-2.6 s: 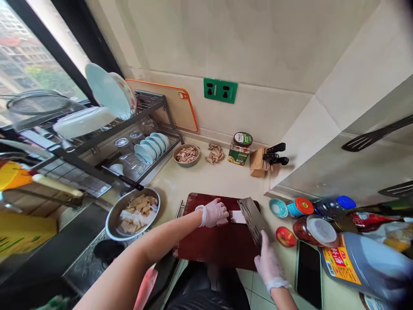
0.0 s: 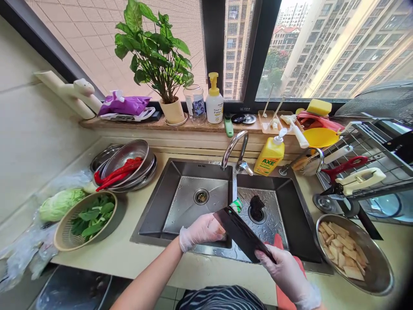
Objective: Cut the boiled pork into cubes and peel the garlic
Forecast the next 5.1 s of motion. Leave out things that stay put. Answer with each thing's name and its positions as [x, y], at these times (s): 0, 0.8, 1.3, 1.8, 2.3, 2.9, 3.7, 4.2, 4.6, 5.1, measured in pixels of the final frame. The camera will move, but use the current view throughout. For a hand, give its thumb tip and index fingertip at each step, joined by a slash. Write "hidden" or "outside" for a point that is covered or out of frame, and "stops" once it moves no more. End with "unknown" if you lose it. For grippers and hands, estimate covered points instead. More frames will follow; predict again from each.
steel cleaver: [244, 234] [242, 239] [240, 240] [248, 234] [254, 244] outside hidden hidden hidden [231, 236]
boiled pork chunk with white fat: [219, 227] [218, 229] [216, 231] [206, 221] [209, 225] outside outside outside hidden hidden
boiled pork chunk with tan skin: outside outside outside outside outside outside outside outside [251, 267] [205, 225]
left hand: [223, 238]/[225, 230] [223, 239]/[224, 229] [220, 240]/[221, 230] [211, 233]/[210, 221] [213, 236]/[213, 222] outside outside unknown
right hand: [257, 251]/[257, 259] [255, 255]/[253, 261] [253, 255]/[254, 267] [273, 252]/[270, 247] [280, 268]/[277, 257] outside unknown

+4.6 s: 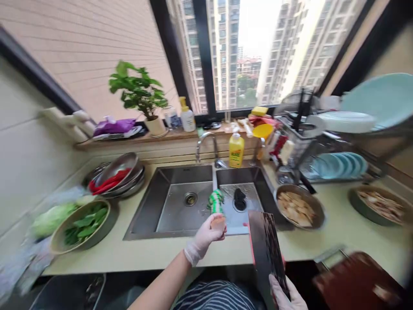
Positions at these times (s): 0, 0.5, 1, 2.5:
steel cleaver: hidden [207, 210] [197, 208] [205, 206]
boiled pork chunk with tan skin: [218, 222] [180, 203] [179, 204] [177, 201]
left hand: [227, 233]/[223, 217] [190, 216]/[194, 205] [188, 208]/[192, 207] [182, 206]/[183, 206]

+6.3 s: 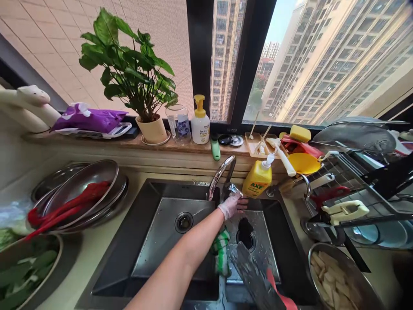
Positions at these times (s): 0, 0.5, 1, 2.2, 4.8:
green and white striped dishcloth: [221, 251] [221, 251] [218, 260] [178, 259] hidden
left hand: [239, 192]/[246, 200] [245, 195]/[247, 198] [220, 246]/[220, 249] [184, 247]/[190, 244] unknown

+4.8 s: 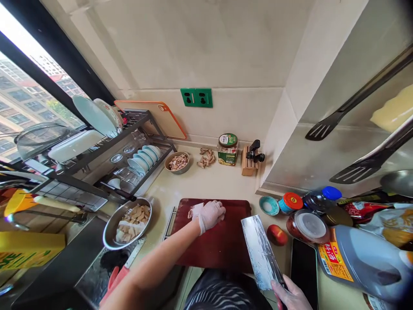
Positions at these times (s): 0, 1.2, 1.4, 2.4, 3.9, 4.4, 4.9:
steel cleaver: hidden [235, 244] [234, 245] [223, 220] [240, 265] [255, 251] [248, 237]
boiled pork chunk with tan skin: [220, 214] [219, 227] [219, 226] [219, 227] [216, 230] stops
left hand: [221, 219]/[223, 219] [220, 237]/[216, 224] [220, 236]/[216, 225] [219, 236]/[217, 228] [198, 217]/[207, 207] unknown

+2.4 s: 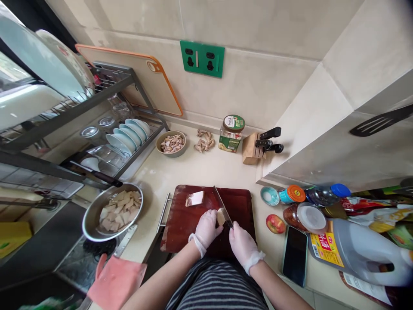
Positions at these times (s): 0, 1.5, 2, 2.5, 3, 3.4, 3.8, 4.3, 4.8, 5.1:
steel cleaver: [224, 209] [241, 253] [254, 239] [251, 227] [244, 227] [242, 226] [235, 205] [254, 231] [256, 247] [248, 239]
boiled pork chunk with white fat: [195, 199] hidden hidden hidden [230, 207] [231, 207] [230, 207] [224, 203] [217, 200] [217, 200]
small pork trimming: hidden hidden hidden hidden hidden hidden hidden [237, 202] [233, 194] [198, 210]
left hand: [219, 225]/[217, 216] [198, 206]/[208, 196] unknown
right hand: [234, 228]/[232, 225] [264, 272]/[256, 263] [266, 263]/[263, 256] [261, 250]/[256, 244] [251, 255]/[249, 247] [248, 257]/[247, 246] [240, 226]/[241, 218] [259, 260]/[258, 251] [266, 277]/[260, 270] [262, 268]/[258, 259]

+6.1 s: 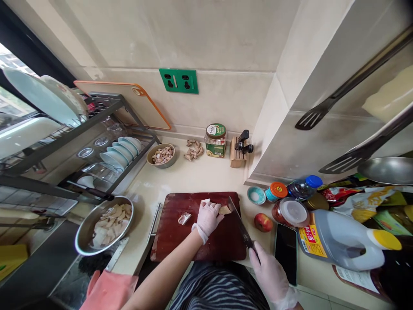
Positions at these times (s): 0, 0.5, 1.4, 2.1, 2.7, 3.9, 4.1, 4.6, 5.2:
steel cleaver: [241, 224] [236, 225] [230, 214] [233, 211] [232, 212] [227, 209] [230, 208] [229, 207] [222, 203]
left hand: [222, 216]/[221, 209] [223, 213]/[223, 209] [219, 208]/[219, 208] stops
right hand: [252, 250]/[251, 243] [252, 248]/[248, 242] [242, 230]/[239, 231] [246, 232]/[244, 231] [245, 232]/[244, 231] [236, 224]/[235, 226] [241, 228]/[241, 231] [240, 225]/[239, 229] [232, 220]/[231, 223]

